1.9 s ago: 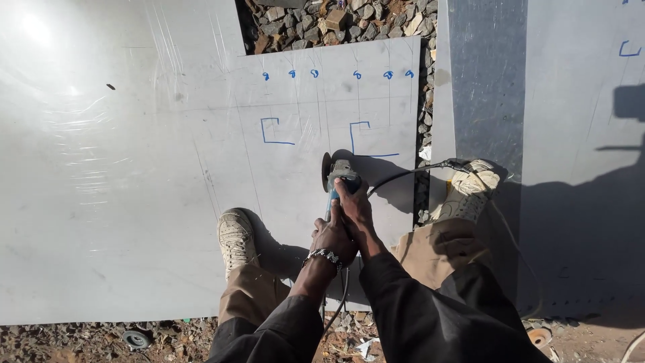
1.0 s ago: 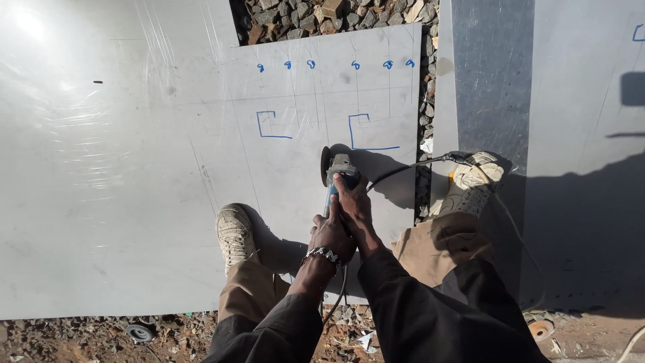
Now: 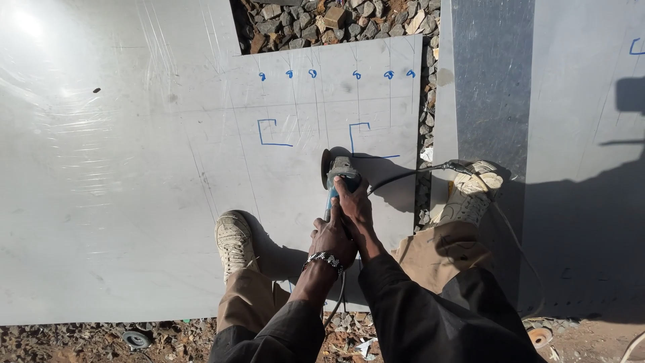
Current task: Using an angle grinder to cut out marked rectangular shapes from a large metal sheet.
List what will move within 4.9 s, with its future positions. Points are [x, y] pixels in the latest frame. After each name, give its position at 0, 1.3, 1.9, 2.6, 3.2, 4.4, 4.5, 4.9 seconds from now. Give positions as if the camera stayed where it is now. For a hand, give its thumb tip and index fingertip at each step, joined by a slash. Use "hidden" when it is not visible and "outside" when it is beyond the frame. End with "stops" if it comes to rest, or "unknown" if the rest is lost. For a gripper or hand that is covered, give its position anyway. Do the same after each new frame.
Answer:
blue and grey corded angle grinder: [341, 193] [339, 183] [336, 172] [337, 175] [338, 174] [337, 168] [337, 163] [334, 152]
left hand: [354, 240]/[333, 200] [353, 233]/[333, 191] [346, 221]/[328, 181] [350, 225]/[329, 184] [349, 221]/[331, 183] [349, 217]/[329, 176] [348, 210]/[329, 171] [344, 202]/[327, 161]
right hand: [337, 175]/[357, 179] [336, 166]/[359, 168] [329, 149]/[355, 152] [333, 159]/[358, 161] [335, 158]/[358, 160] [332, 153]/[358, 155] [331, 147]/[358, 148] [329, 137]/[354, 138]

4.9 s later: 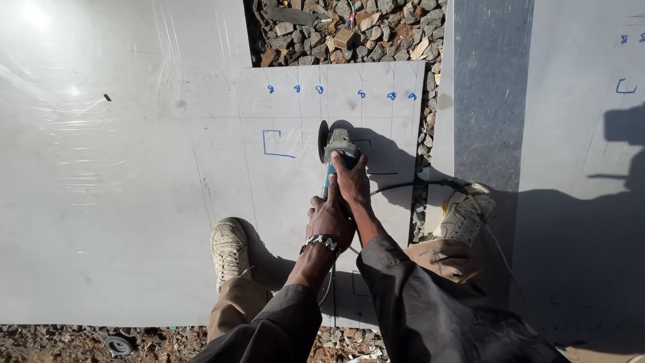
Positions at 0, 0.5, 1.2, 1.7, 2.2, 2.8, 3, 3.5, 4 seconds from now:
blue and grey corded angle grinder: [339, 168] [337, 160] [337, 166] [339, 169] [339, 161] [336, 146] stops
left hand: [346, 217]/[331, 176] [344, 207]/[329, 167] [347, 214]/[330, 174] [345, 209]/[331, 177] [347, 201]/[331, 168] [344, 190]/[329, 154] [348, 195]/[330, 156] stops
right hand: [334, 153]/[357, 156] [333, 144]/[360, 148] [332, 150]/[360, 153] [333, 154]/[359, 158] [334, 147]/[360, 151] [331, 130]/[357, 134] stops

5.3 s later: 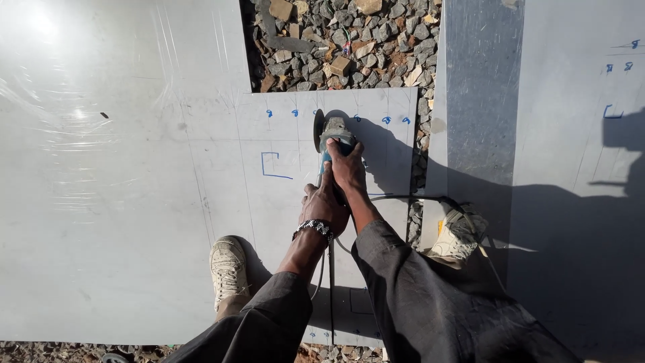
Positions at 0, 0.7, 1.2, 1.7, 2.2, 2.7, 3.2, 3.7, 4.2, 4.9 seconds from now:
blue and grey corded angle grinder: [334, 154] [334, 165] [334, 141] [332, 145] [334, 140] [336, 141] [335, 130] [335, 133] [336, 116] [337, 187]
left hand: [345, 205]/[327, 163] [344, 216]/[326, 173] [342, 189]/[326, 150] [342, 187]/[325, 153] [343, 185]/[327, 148] [346, 187]/[329, 149] [345, 178]/[330, 138] [345, 177]/[328, 141] [345, 165]/[328, 124] [353, 241]/[324, 191]
right hand: [329, 140]/[354, 143] [330, 148]/[354, 153] [328, 125]/[354, 131] [327, 129]/[353, 134] [328, 125]/[355, 129] [332, 126]/[357, 131] [329, 116]/[357, 119] [331, 118]/[357, 122] [332, 101]/[359, 104] [330, 163]/[352, 160]

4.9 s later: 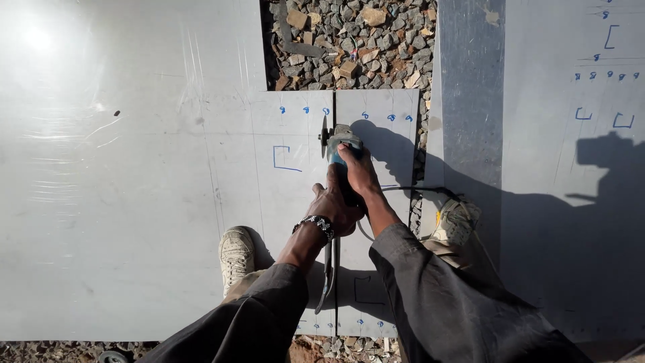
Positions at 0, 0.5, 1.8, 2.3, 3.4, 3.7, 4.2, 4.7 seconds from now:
blue and grey corded angle grinder: [345, 165] [312, 278] outside outside [265, 360] outside stops
left hand: [362, 212]/[334, 166] [335, 352]/[319, 325] outside outside outside/[254, 359] outside outside outside
right hand: [339, 142]/[357, 145] [310, 266]/[306, 264] outside/[273, 356] outside/[286, 355] [262, 350]/[268, 339] [266, 354]/[285, 345] [271, 353]/[288, 349] [272, 354]/[290, 348]

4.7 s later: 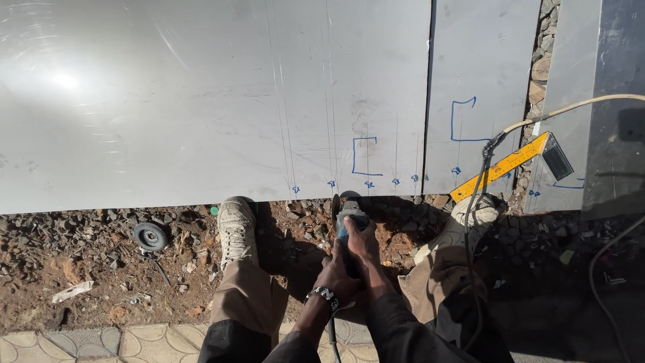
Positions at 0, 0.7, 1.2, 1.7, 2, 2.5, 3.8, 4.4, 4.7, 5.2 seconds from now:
blue and grey corded angle grinder: [350, 237] [348, 229] [346, 225] [345, 220] [343, 211] [343, 216] [346, 216] [346, 207] [346, 204] [343, 202]
left hand: [366, 272]/[337, 236] [360, 275]/[333, 231] [362, 275]/[336, 232] [361, 269]/[338, 227] [358, 261]/[335, 220] [358, 264]/[335, 222] [361, 264]/[333, 221] [360, 265]/[336, 222] [361, 266]/[336, 223] [361, 261]/[334, 217]
right hand: [348, 218]/[363, 223] [346, 230]/[345, 212] [342, 207]/[360, 214] [340, 201]/[360, 206] [337, 191]/[359, 196] [337, 198]/[358, 203] [340, 199]/[361, 202] [340, 188]/[361, 193] stops

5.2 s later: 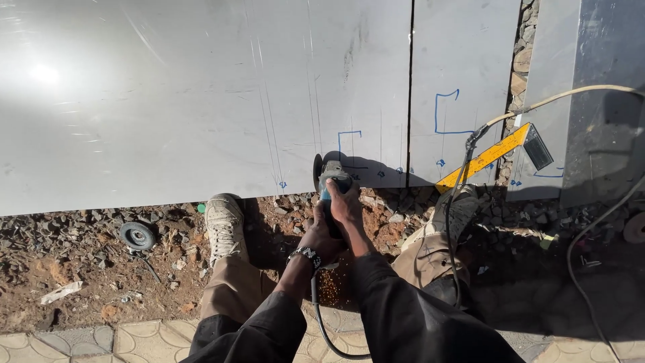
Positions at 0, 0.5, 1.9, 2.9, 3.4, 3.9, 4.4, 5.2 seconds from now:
blue and grey corded angle grinder: [332, 198] [334, 204] [333, 189] [329, 181] [329, 178] [329, 177] [330, 175] [327, 166]
right hand: [326, 181]/[348, 184] [329, 183]/[351, 185] [326, 170]/[348, 173] [322, 164]/[348, 166] [323, 159]/[350, 162] [323, 157]/[349, 160] [323, 157]/[349, 161] [321, 147]/[348, 153]

